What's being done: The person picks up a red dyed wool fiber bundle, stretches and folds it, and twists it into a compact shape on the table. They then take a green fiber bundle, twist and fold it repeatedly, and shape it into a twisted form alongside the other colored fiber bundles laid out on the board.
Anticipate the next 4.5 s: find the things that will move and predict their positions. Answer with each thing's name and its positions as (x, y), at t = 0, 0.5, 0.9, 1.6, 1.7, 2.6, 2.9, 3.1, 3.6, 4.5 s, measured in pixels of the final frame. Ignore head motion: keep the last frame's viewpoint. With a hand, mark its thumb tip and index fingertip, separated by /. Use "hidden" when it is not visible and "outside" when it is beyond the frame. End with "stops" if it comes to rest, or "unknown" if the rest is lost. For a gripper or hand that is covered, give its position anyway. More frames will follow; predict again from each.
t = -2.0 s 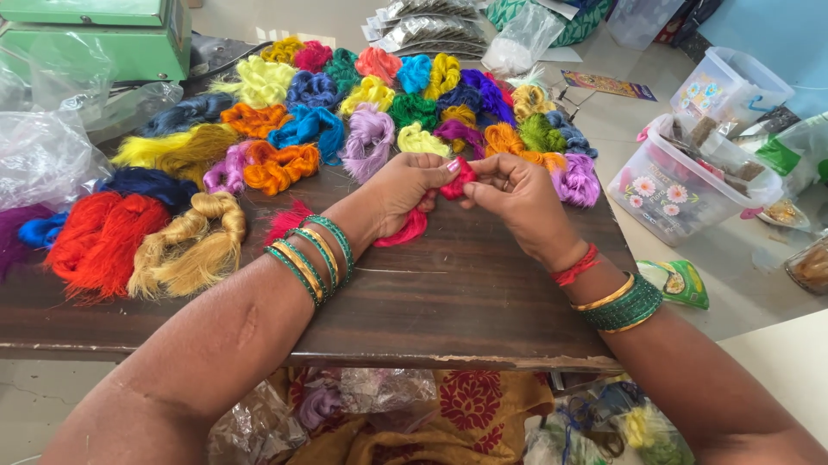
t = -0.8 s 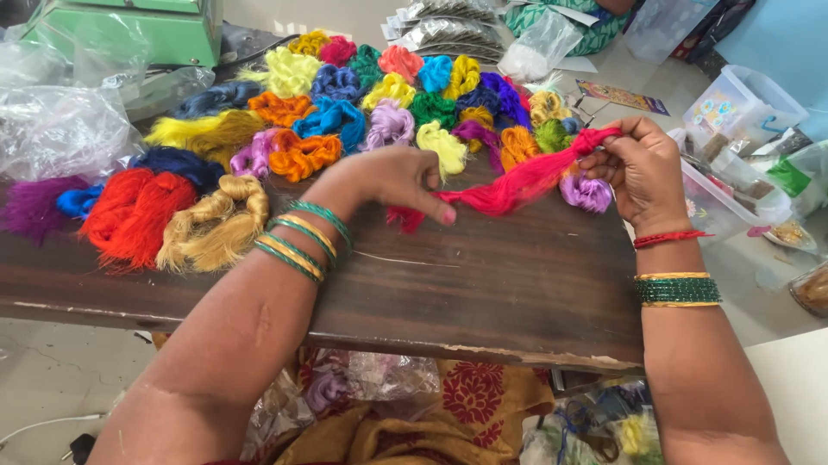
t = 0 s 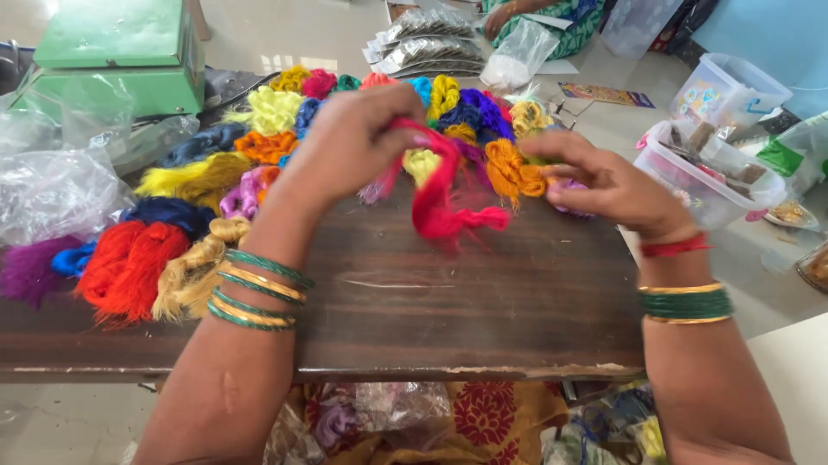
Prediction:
crimson red fiber bundle: (437, 194) (427, 141) (396, 233) (380, 236) (376, 246) (403, 220) (402, 221) (400, 221) (425, 199) (429, 196)
left hand: (419, 130)/(405, 116) (322, 97)/(313, 98) (432, 233)/(442, 141) (398, 135)/(411, 147) (411, 142)/(424, 160) (431, 215)/(436, 220) (428, 213)/(434, 217) (428, 212)/(427, 191) (432, 178)/(423, 154) (427, 188)/(423, 183)
right hand: (561, 203)/(532, 154) (474, 178)/(462, 185) (457, 218)/(445, 211) (417, 221)/(414, 211) (413, 225)/(410, 215) (432, 206)/(408, 184) (422, 214)/(402, 190) (430, 209)/(415, 189) (446, 187)/(434, 172) (434, 206)/(424, 179)

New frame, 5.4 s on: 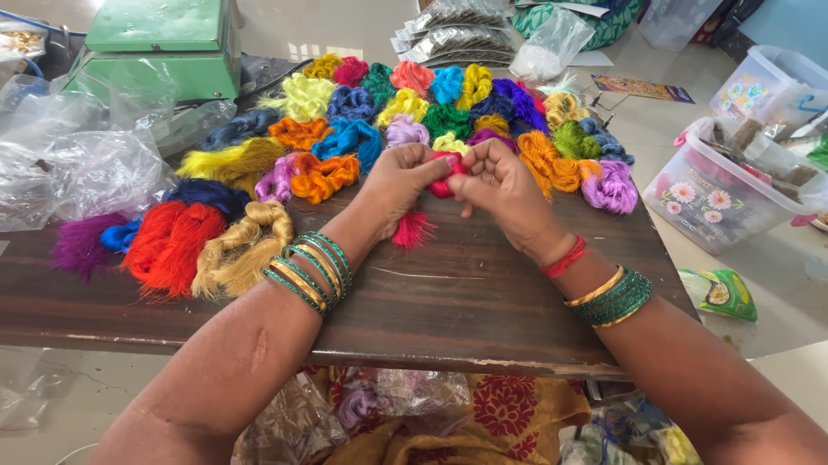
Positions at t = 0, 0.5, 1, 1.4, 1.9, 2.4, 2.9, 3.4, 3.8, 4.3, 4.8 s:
crimson red fiber bundle: (442, 178) (475, 185) (477, 159) (449, 174) (400, 138) (354, 219) (301, 212) (307, 238) stops
clear plastic bag: hidden hidden hidden hidden hidden hidden hidden (715, 416) (715, 416) (715, 416) (685, 421)
left hand: (450, 162)/(454, 166) (450, 184)/(453, 170) (473, 182)/(463, 184) (438, 138)/(439, 140) (413, 146)/(391, 120) (357, 240)/(358, 178) (342, 238)/(342, 219) (435, 306)/(422, 295) (432, 291)/(415, 288) (428, 291)/(415, 282) (431, 286)/(415, 278)
right hand: (461, 179)/(464, 167) (486, 175)/(483, 167) (495, 152)/(497, 137) (464, 173)/(466, 154) (477, 173)/(463, 163) (468, 197)/(453, 188) (466, 201)/(451, 195) outside (630, 436)/(639, 434) outside/(573, 439) (674, 429)/(696, 437)

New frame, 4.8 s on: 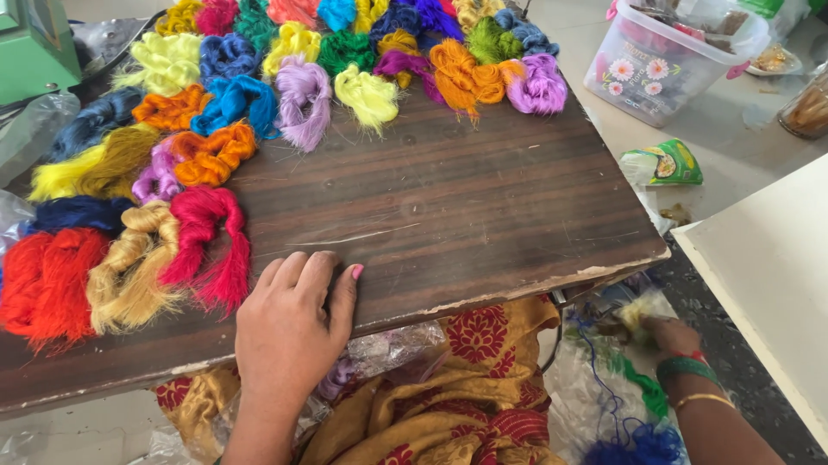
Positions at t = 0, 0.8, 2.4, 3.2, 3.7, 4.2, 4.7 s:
olive green fiber bundle: (674, 313) (667, 290) hidden (400, 270) (396, 263) (256, 88) (322, 158)
clear plastic bag: (653, 310) (666, 274) hidden hidden hidden hidden hidden
left hand: (351, 269)/(331, 264) (346, 273)/(328, 268) (345, 277)/(323, 270) (427, 277)/(400, 196) (383, 244)/(380, 228) (257, 51)/(243, 25) (342, 144)/(342, 118)
right hand: (646, 316)/(666, 317) (681, 270)/(686, 263) unknown

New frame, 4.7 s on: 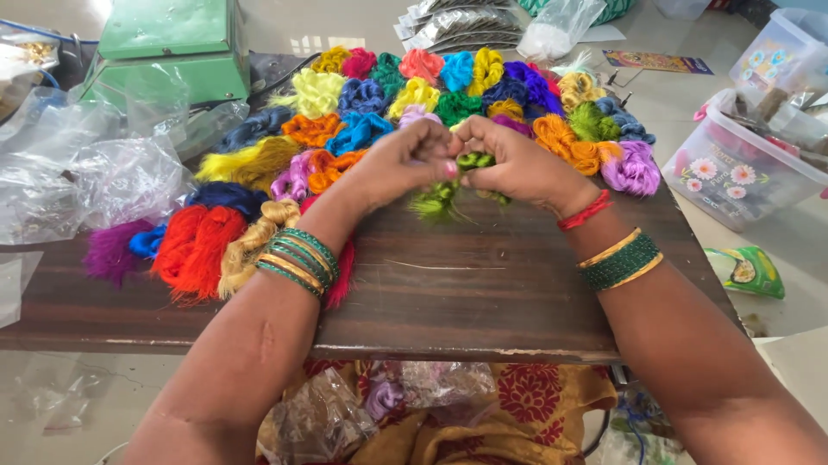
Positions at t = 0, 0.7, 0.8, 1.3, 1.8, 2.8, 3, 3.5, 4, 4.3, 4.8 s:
olive green fiber bundle: (455, 178) (445, 166) (450, 174) (452, 154) (457, 165) (458, 173) (448, 170) (449, 172) (442, 170) (443, 164) (451, 167)
left hand: (448, 173)/(451, 153) (437, 159)/(428, 153) (438, 158)/(428, 155) (433, 140)/(434, 146) (451, 168)/(450, 148) (446, 166)/(439, 156) (439, 154)/(443, 152) (450, 173)/(457, 150) (445, 155)/(434, 145) (436, 135)/(441, 140) (438, 157)/(435, 146)
right hand: (457, 183)/(449, 156) (532, 173)/(517, 184) (533, 158)/(512, 162) (470, 156)/(467, 139) (469, 159)/(463, 147) (462, 164)/(457, 141) (465, 167)/(457, 139) (464, 155)/(470, 139) (456, 156)/(454, 144) (464, 155)/(460, 142) (462, 156)/(462, 144)

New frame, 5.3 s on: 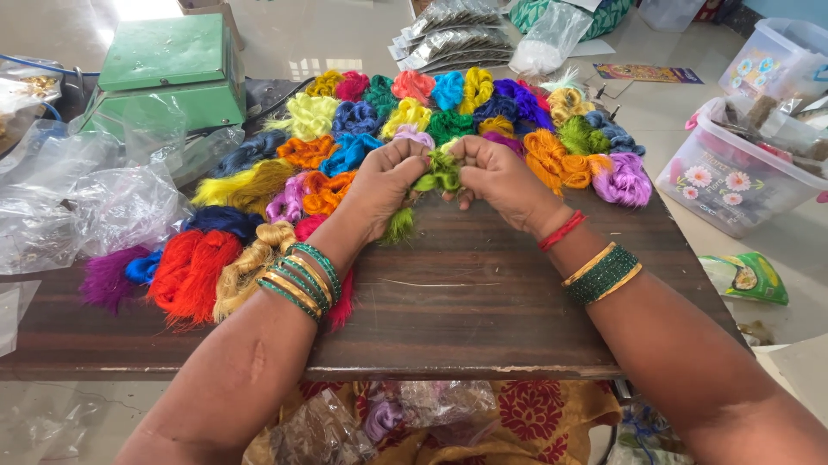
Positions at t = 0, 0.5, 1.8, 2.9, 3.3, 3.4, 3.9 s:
olive green fiber bundle: (437, 174) (437, 173) (444, 165) (451, 171) (476, 169) (478, 191) (451, 188)
left hand: (427, 159)/(431, 157) (428, 162)/(429, 160) (423, 151)/(422, 150) (401, 138)/(399, 116) (434, 193)/(437, 182) (437, 189)/(436, 179) (439, 185)/(431, 170)
right hand: (458, 171)/(445, 160) (452, 167)/(448, 157) (477, 160)/(465, 146) (504, 177)/(477, 168) (562, 137)/(544, 130) (546, 115)/(533, 91) (452, 183)/(445, 168)

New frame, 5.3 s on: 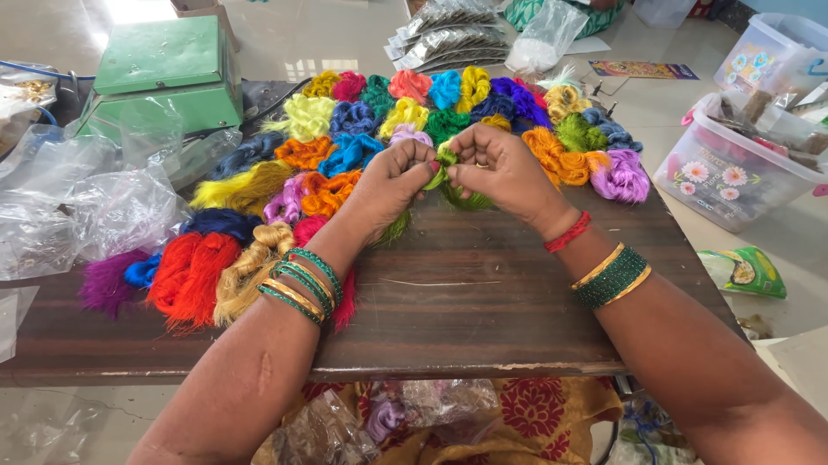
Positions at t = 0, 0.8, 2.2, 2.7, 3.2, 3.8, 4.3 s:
left hand: (435, 165)/(436, 166) (433, 170)/(433, 175) (434, 170)/(428, 168) (436, 166)/(415, 172) (438, 178)/(422, 179) (431, 169)/(417, 169) (430, 167)/(423, 155)
right hand: (457, 169)/(448, 154) (453, 178)/(434, 162) (446, 174)/(440, 157) (470, 162)/(464, 150) (472, 159)/(472, 147) (464, 160)/(460, 143) (458, 165)/(452, 158)

